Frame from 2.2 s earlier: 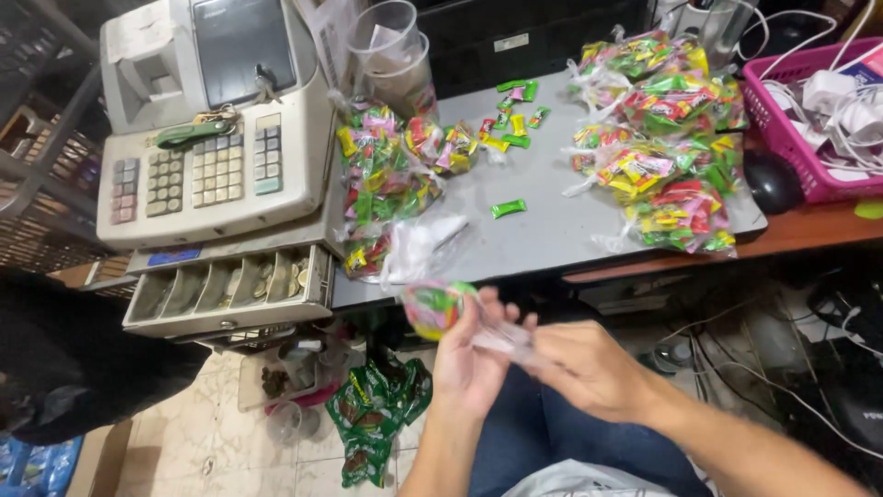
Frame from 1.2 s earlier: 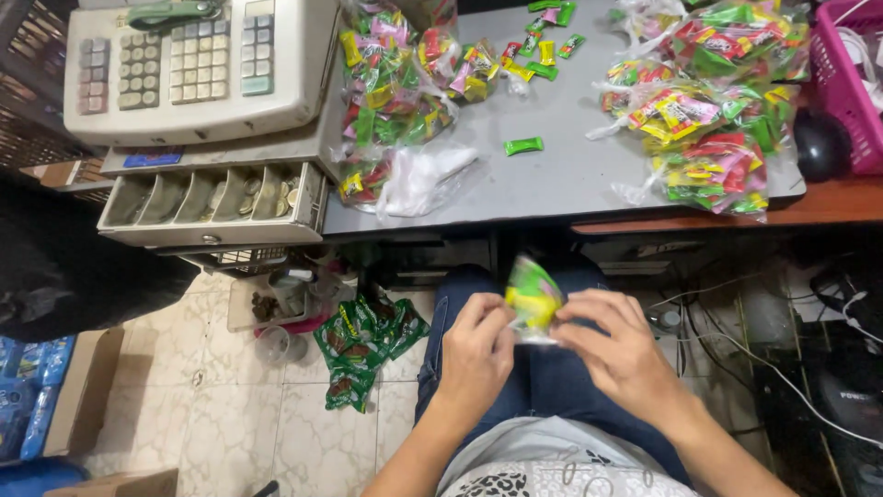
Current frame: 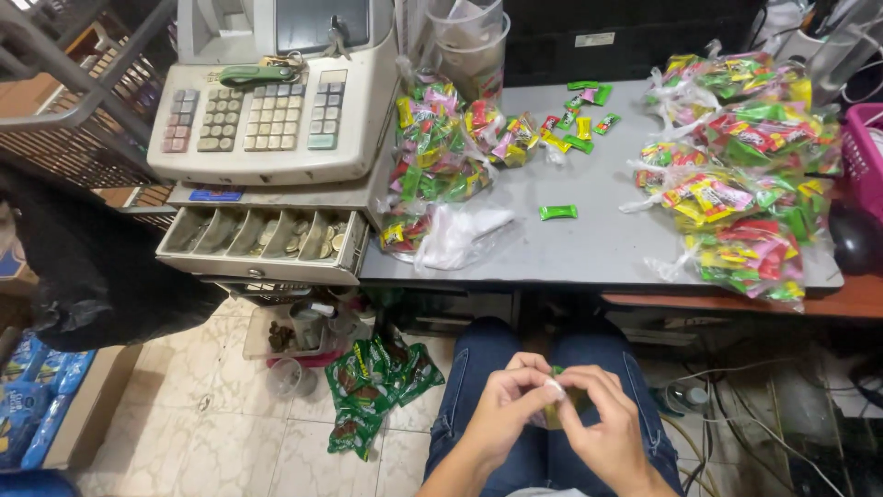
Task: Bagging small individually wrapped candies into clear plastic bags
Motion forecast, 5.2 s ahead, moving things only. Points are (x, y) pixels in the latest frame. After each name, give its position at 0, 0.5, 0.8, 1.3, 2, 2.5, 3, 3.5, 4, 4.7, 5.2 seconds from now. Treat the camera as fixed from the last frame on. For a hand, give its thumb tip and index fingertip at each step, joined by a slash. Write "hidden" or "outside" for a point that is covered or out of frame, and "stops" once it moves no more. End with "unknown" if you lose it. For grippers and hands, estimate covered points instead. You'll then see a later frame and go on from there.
small clear bag of green and yellow candies: (557, 400) (566, 418) (479, 178) (432, 142) stops
bundle of empty clear plastic bags: (462, 236) (462, 236) (462, 236) (451, 236) (441, 233) (464, 235) (464, 235) (438, 243) (433, 242) stops
small clear bag of red and yellow candies: (403, 235) (403, 235) (403, 235) (412, 172) (426, 79) (435, 101) stops
bunch of loose wrapped candies: (579, 116) (579, 116) (579, 116) (579, 116) (579, 116) (581, 99) (598, 150) (584, 148) (584, 148) (620, 138) (609, 154)
clear bag of mostly yellow candies: (706, 197) (706, 197) (706, 197) (706, 197) (706, 197) (706, 197) (706, 197) (706, 197) (706, 197) (706, 197) (685, 168)
clear bag of red, pink and green candies: (748, 260) (748, 260) (748, 260) (748, 260) (748, 260) (748, 260) (748, 260) (748, 260) (748, 260) (723, 247) (744, 219)
left hand: (558, 389)/(558, 393) (562, 391)/(565, 392) (448, 171)/(469, 167) (429, 246)/(418, 215) (428, 96)/(434, 91) (512, 180)/(518, 150) (511, 165)/(508, 143) (508, 285)/(501, 250) (493, 281)/(478, 246) (643, 172)/(637, 125) (625, 178)/(627, 156)
right hand: (558, 391)/(560, 387) (584, 349)/(578, 351) (553, 275)/(556, 245) (485, 265)/(476, 232) (465, 251)/(458, 231) (539, 115)/(562, 89) (567, 155)/(573, 135) (499, 208)/(475, 201) (460, 207)/(440, 197) (679, 267)/(724, 169) (709, 204)/(703, 184)

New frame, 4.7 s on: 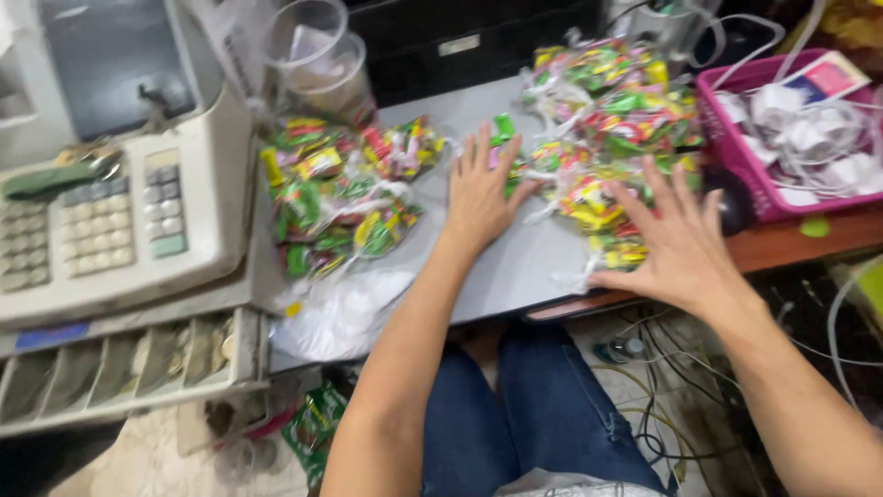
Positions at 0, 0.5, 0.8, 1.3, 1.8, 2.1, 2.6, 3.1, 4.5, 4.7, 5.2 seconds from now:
bunch of loose wrapped candies: (505, 155) (500, 170) (492, 170) (492, 169) (491, 168) (501, 185) (504, 189) hidden hidden hidden (509, 208)
clear bag of mostly yellow candies: (596, 200) (572, 176) (554, 148) (252, 157) (254, 187) stops
clear bag of mostly green candies: hidden hidden (639, 147) (329, 100) (340, 139) (340, 139) (340, 139) (340, 139) hidden hidden hidden
clear bag of red, pink and green candies: (624, 246) (635, 210) (622, 200) (597, 180) (597, 180) (585, 142) (370, 104) (292, 136) hidden hidden hidden
clear bag of mixed candies: (637, 117) (637, 117) (637, 117) (637, 117) (620, 117) (610, 117) (400, 106) (310, 125) hidden hidden hidden
clear bag of yellow and red candies: hidden hidden hidden (580, 108) (580, 108) (580, 108) (580, 108) (580, 108) (240, 122) (263, 137) (263, 137)
clear bag of red and pink candies: hidden hidden hidden hidden hidden hidden hidden (558, 110) (558, 110) (558, 110) (593, 88)
left hand: (536, 182)/(518, 136) (521, 188)/(517, 165) (517, 187)/(517, 166) (513, 194)/(506, 166) (514, 191)/(517, 163) (520, 195)/(514, 173) (523, 195)/(516, 184) (519, 198)/(513, 187) (516, 190)/(490, 147) (530, 192)/(514, 151) (526, 198)/(505, 205)
right hand: (590, 283)/(606, 177) (602, 204)/(592, 186) (634, 153)/(608, 136) (311, 141)/(305, 126) (547, 196)/(562, 92) (595, 170)/(571, 122) (383, 133)/(347, 83) (375, 189)/(329, 108) (198, 142)/(217, 81) (311, 152)/(291, 79) (549, 127)/(576, 93)

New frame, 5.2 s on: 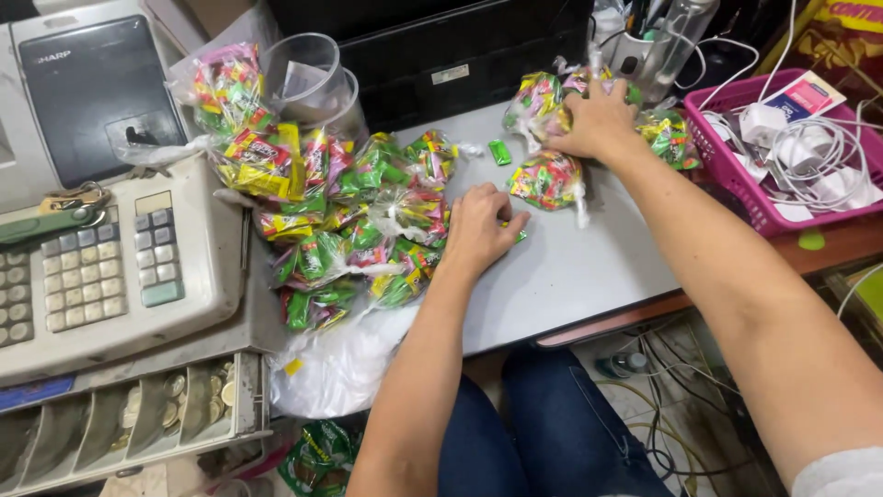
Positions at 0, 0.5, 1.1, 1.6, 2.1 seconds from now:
clear bag of red and pink candies: (586, 108) (577, 113) (357, 193) (369, 214) (369, 214)
round clear bag of mixed candies: (546, 181) (546, 181) (546, 181) (520, 153) (211, 112)
left hand: (526, 217)/(505, 224) (532, 221)/(515, 217) (534, 227)/(518, 202) (535, 216)/(521, 211) (526, 205)/(509, 180)
right hand: (543, 146)/(568, 113) (557, 96)/(564, 78) (360, 239)/(337, 178) (548, 166)/(526, 135) (244, 126)/(219, 87)

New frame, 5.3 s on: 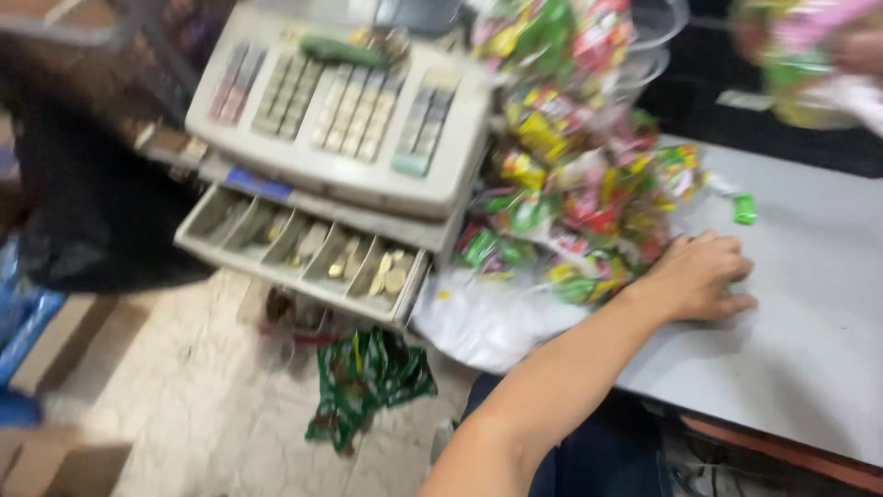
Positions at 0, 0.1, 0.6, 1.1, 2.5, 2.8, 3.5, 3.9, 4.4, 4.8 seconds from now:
bundle of empty clear plastic bags: (490, 320) (490, 320) (490, 320) (490, 320) (490, 320) (490, 320) (487, 313) (602, 421) (877, 177) outside
bunch of loose wrapped candies: hidden hidden hidden (760, 281) (742, 262) (763, 262) (812, 263) (812, 263) (812, 263) (798, 260)
clear bag of pink, yellow and green candies: (807, 55) (791, 12) outside outside hidden hidden hidden hidden hidden hidden
left hand: (751, 308)/(734, 286) (760, 304)/(740, 281) (775, 291)/(770, 263) (790, 310)/(774, 273) (714, 378)/(722, 334) (588, 442)/(590, 428) (525, 354)/(555, 340) (639, 447)/(676, 459) (707, 286)/(724, 227) (687, 293)/(703, 248)
right hand: (738, 60)/(753, 25) (767, 24)/outside outside (839, 77)/(848, 47) (733, 301)/(741, 240) unknown

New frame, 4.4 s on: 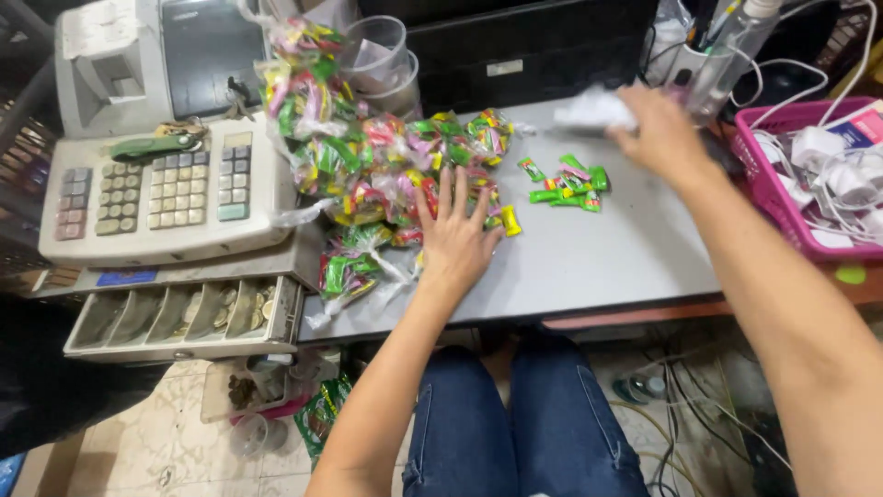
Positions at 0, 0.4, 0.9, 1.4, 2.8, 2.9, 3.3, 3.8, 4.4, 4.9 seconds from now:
bundle of empty clear plastic bags: (596, 110) (617, 116) stops
left hand: (505, 233)/(492, 187) (495, 245)/(481, 207) (492, 283)/(468, 241) (473, 262)/(433, 211) (469, 251)/(402, 207) (462, 254)/(397, 212) (429, 266)/(379, 229) (429, 282)/(388, 232) (432, 274)/(397, 231) (461, 277)/(399, 235)
right hand: (609, 138)/(613, 96) (514, 202)/(510, 176) (534, 203)/(533, 186) (537, 196)/(555, 155) (401, 193)/(403, 139) (400, 202)/(412, 145) (437, 254)/(434, 206) (446, 261)/(447, 237) (440, 252)/(448, 211) (446, 263)/(452, 205)

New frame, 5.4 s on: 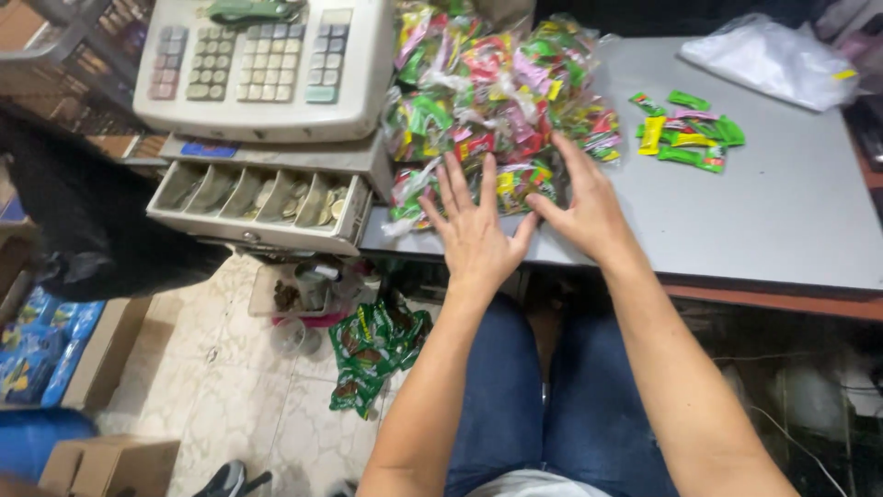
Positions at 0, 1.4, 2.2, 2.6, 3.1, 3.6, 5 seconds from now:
bundle of empty clear plastic bags: (773, 62) (769, 56) (636, 333) (593, 409) (574, 441) (584, 464) (618, 393)
left hand: (536, 222)/(491, 159) (541, 217)/(491, 165) (592, 345)/(583, 326) (538, 398)/(574, 393) (546, 431)/(575, 421) (549, 465)/(584, 458) (571, 401)/(601, 399)
right hand: (530, 202)/(553, 136) (770, 92)/(771, 86) (716, 353)/(717, 319) (637, 407)/(619, 389) (597, 441)/(607, 433) (587, 456)/(618, 443) (642, 361)/(682, 354)

